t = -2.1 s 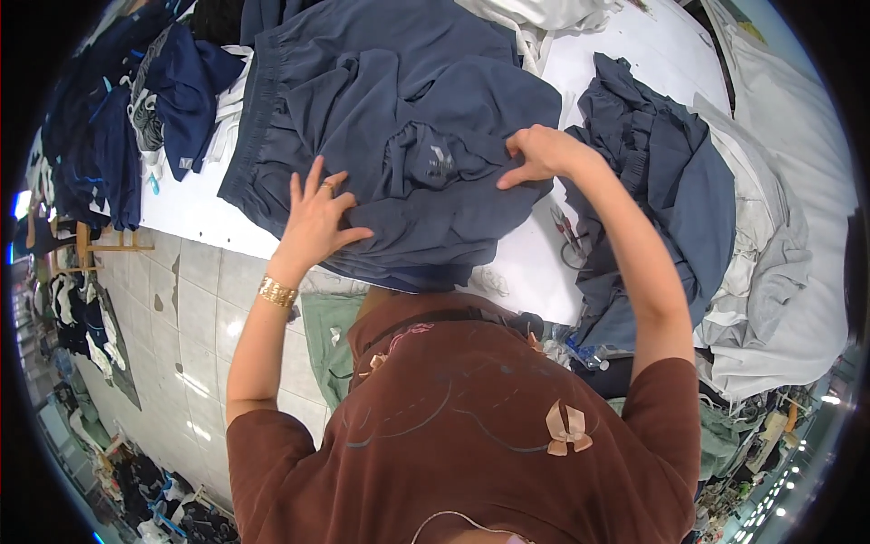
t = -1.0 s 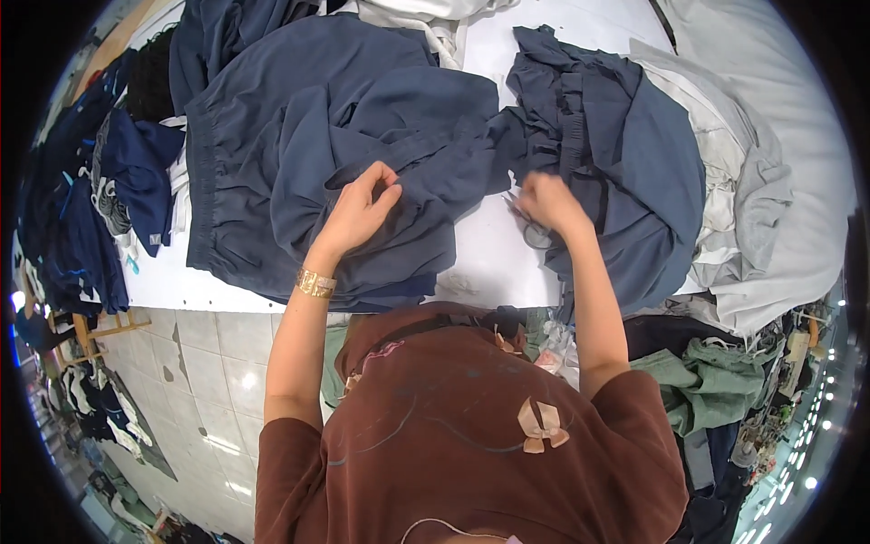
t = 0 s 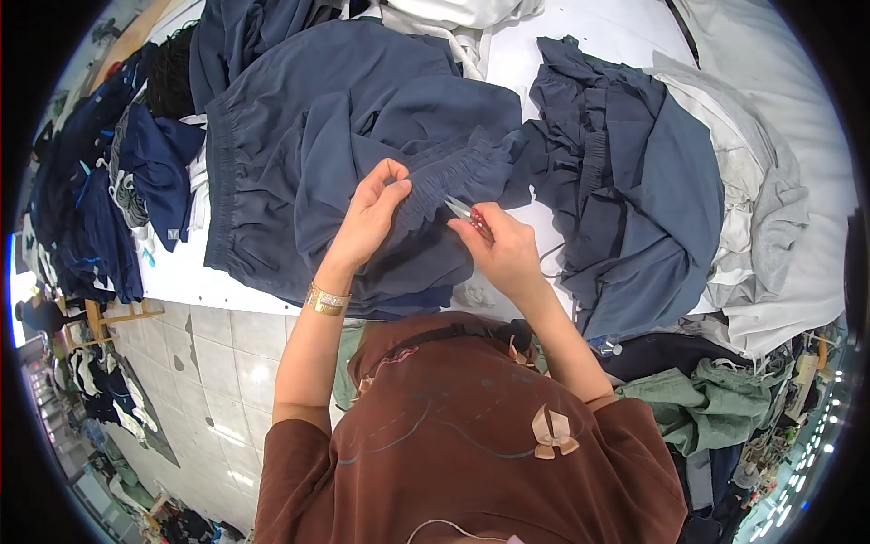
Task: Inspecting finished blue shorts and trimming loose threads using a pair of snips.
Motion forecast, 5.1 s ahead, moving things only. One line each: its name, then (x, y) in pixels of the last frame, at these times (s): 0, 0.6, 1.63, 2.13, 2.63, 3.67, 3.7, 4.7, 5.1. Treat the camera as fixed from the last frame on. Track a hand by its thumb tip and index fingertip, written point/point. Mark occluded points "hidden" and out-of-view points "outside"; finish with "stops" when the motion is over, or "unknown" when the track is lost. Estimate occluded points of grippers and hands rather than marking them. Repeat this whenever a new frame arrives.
blue-gray shorts: (415, 170) (412, 168) (413, 179) (424, 183) (322, 47) (331, 180) (321, 182) (369, 164) (369, 164)
blue-gray shorts: (646, 190) (646, 190) (646, 190) (646, 190) (646, 190) (646, 190) (646, 190) (643, 181) (608, 189)
red-handled thread snips: (466, 214) (464, 218) (534, 230) (534, 230) (534, 230) (534, 230) (534, 230) (534, 230) hidden
left hand: (410, 182)/(409, 186) (411, 185)/(408, 189) (386, 246)/(379, 204) (360, 229)/(341, 208) unknown
right hand: (453, 225)/(473, 216) (452, 225)/(472, 222) (501, 151)/(484, 145) (547, 149)/(539, 137) unknown

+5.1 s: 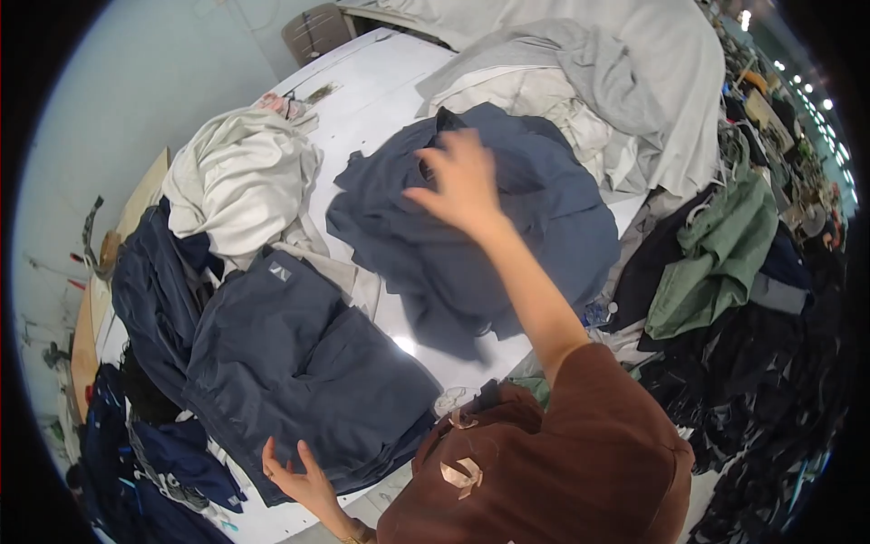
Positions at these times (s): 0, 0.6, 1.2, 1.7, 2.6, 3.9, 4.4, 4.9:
blue-gray shorts: (469, 231) (460, 234) (328, 260) (206, 340) (277, 364) (314, 383) (314, 370) (302, 374)
red-handled thread snips: hidden hidden hidden hidden hidden (440, 312) (457, 300) (367, 395)
left hand: (298, 442)/(271, 440) (315, 423)/(290, 415) (280, 244)/(159, 195) unknown
right hand: (411, 195)/(422, 152) (499, 233)/(529, 212) (211, 224)/(215, 188) (260, 251)/(263, 239) (398, 356)/(383, 351) (442, 348)/(434, 327) (465, 310)/(467, 301) (373, 404)/(373, 390)

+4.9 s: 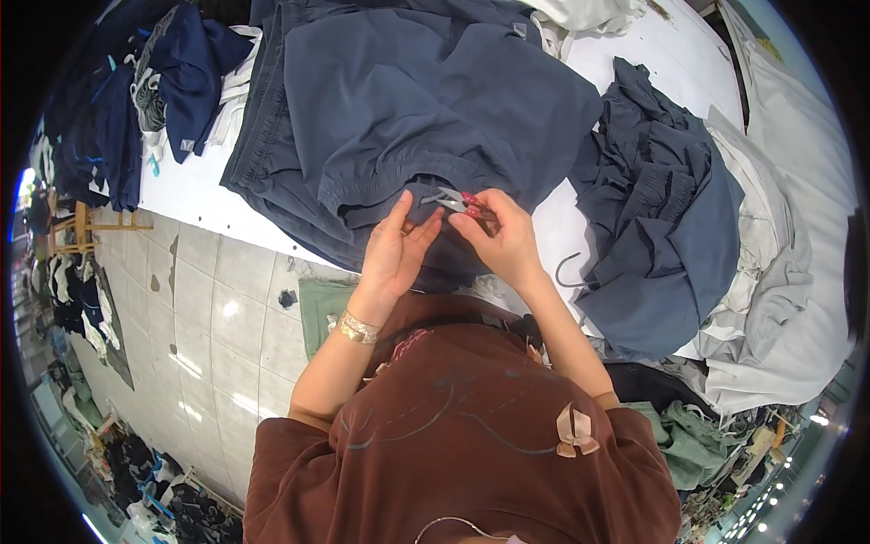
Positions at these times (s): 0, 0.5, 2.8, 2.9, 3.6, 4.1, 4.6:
blue-gray shorts: (428, 116) (429, 112) (654, 82) (608, 75) (393, 117) (397, 121) (410, 132)
red-handled thread snips: (462, 204) (452, 207) hidden hidden hidden (566, 217) (566, 217)
left hand: (404, 194)/(420, 203) (410, 200)/(421, 218) (558, 215)/(534, 202) (486, 177)/(448, 171) (262, 170)/(245, 157) (249, 153)/(234, 149) (325, 170)/(327, 162)

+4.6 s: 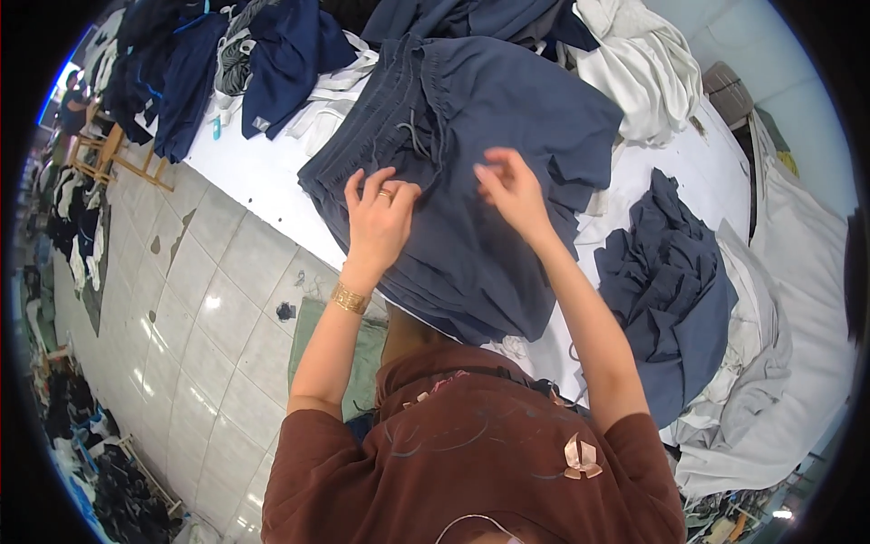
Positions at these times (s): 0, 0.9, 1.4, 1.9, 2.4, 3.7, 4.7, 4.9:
blue-gray shorts: (666, 299) (666, 299) (666, 299) (666, 299) (666, 299) (670, 323) (644, 309) (640, 318)
red-handled thread snips: (591, 297) (587, 299) (609, 300) (439, 269) (420, 270) (576, 320) stops
left hand: (409, 198)/(414, 192) (398, 271)/(382, 264) (398, 272)/(392, 269) (408, 277)/(404, 275) (406, 279)/(401, 278) (469, 251)/(468, 232) (448, 239)/(446, 226) (470, 241)/(472, 229)
right hand: (476, 170)/(485, 159) (579, 321)/(594, 299) (596, 303)/(605, 296) (443, 278)/(457, 264) (429, 280)/(444, 269) (689, 342)/(685, 349) (724, 323)/(733, 334) (714, 346)/(722, 361)

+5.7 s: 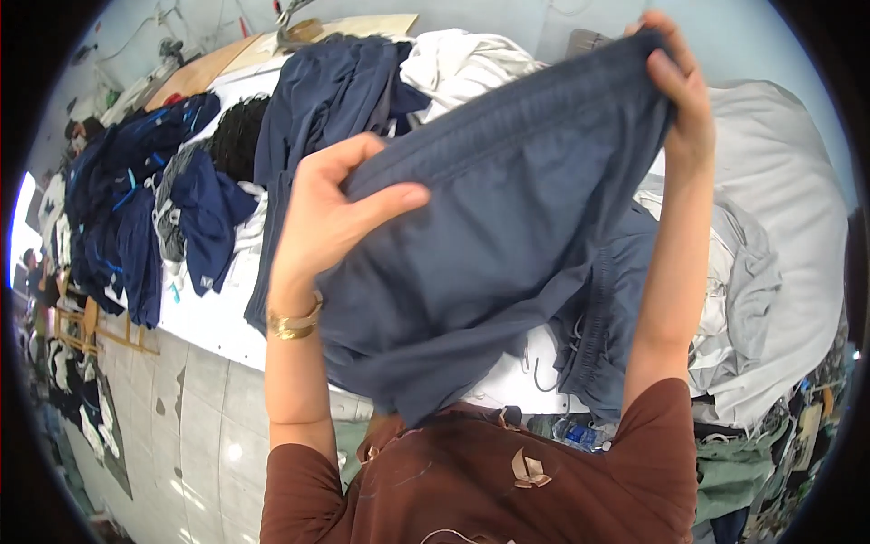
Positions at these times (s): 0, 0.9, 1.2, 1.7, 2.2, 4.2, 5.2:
blue-gray shorts: (496, 231) (409, 328) (416, 323) (422, 331) (420, 331) (488, 126) (510, 190)
left hand: (420, 197)/(399, 185) (385, 331)/(395, 294) (435, 402)/(441, 372) (400, 366)/(394, 352) (378, 367)/(378, 343) (340, 51)/(340, 28) (452, 65)/(448, 104)
right hand: (653, 59)/(638, 22) (409, 252)/(415, 257) (456, 325)/(481, 328) (423, 291)/(443, 285) (413, 240)/(404, 257) (597, 13)/(625, 36) (566, 48)/(589, 69)

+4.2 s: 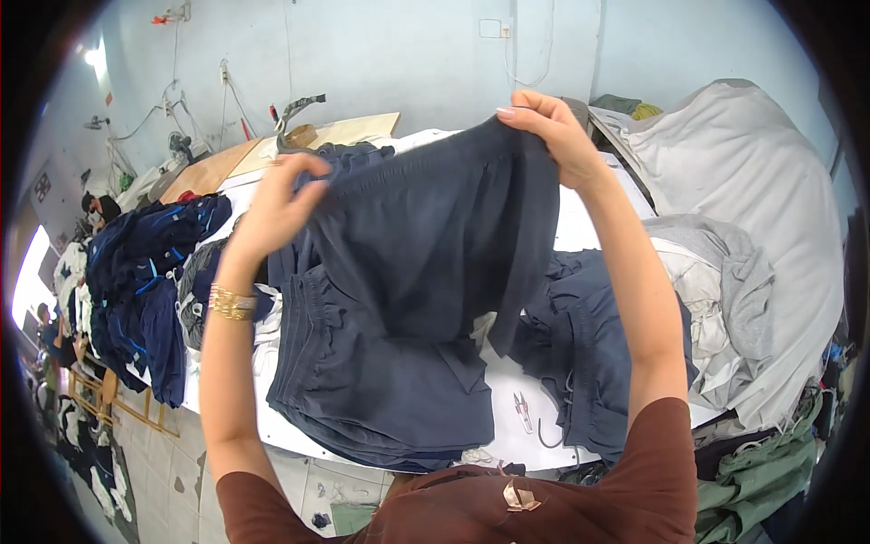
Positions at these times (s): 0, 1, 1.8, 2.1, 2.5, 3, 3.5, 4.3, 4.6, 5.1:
blue-gray shorts: (442, 231) (466, 279) (389, 278) (351, 268) (379, 245) (387, 259) (374, 271) (393, 292) (395, 272) (521, 256)
left hand: (323, 186)/(321, 165) (406, 188)/(409, 218) (300, 77)/(304, 89) (230, 107)/(239, 124) (243, 121)/(244, 150) (260, 70)/(279, 103) (207, 146)/(214, 177) (241, 167)/(231, 177) (270, 199)/(245, 212) (434, 351)/(408, 344)
right hand: (501, 113)/(529, 124) (489, 150)/(511, 161) (403, 214)/(422, 234) (449, 198)/(450, 194) (455, 157)/(449, 163) (402, 173)/(380, 169) (516, 160)/(523, 155) (523, 139)/(511, 128) (566, 121)/(547, 119) (549, 78)/(549, 79)

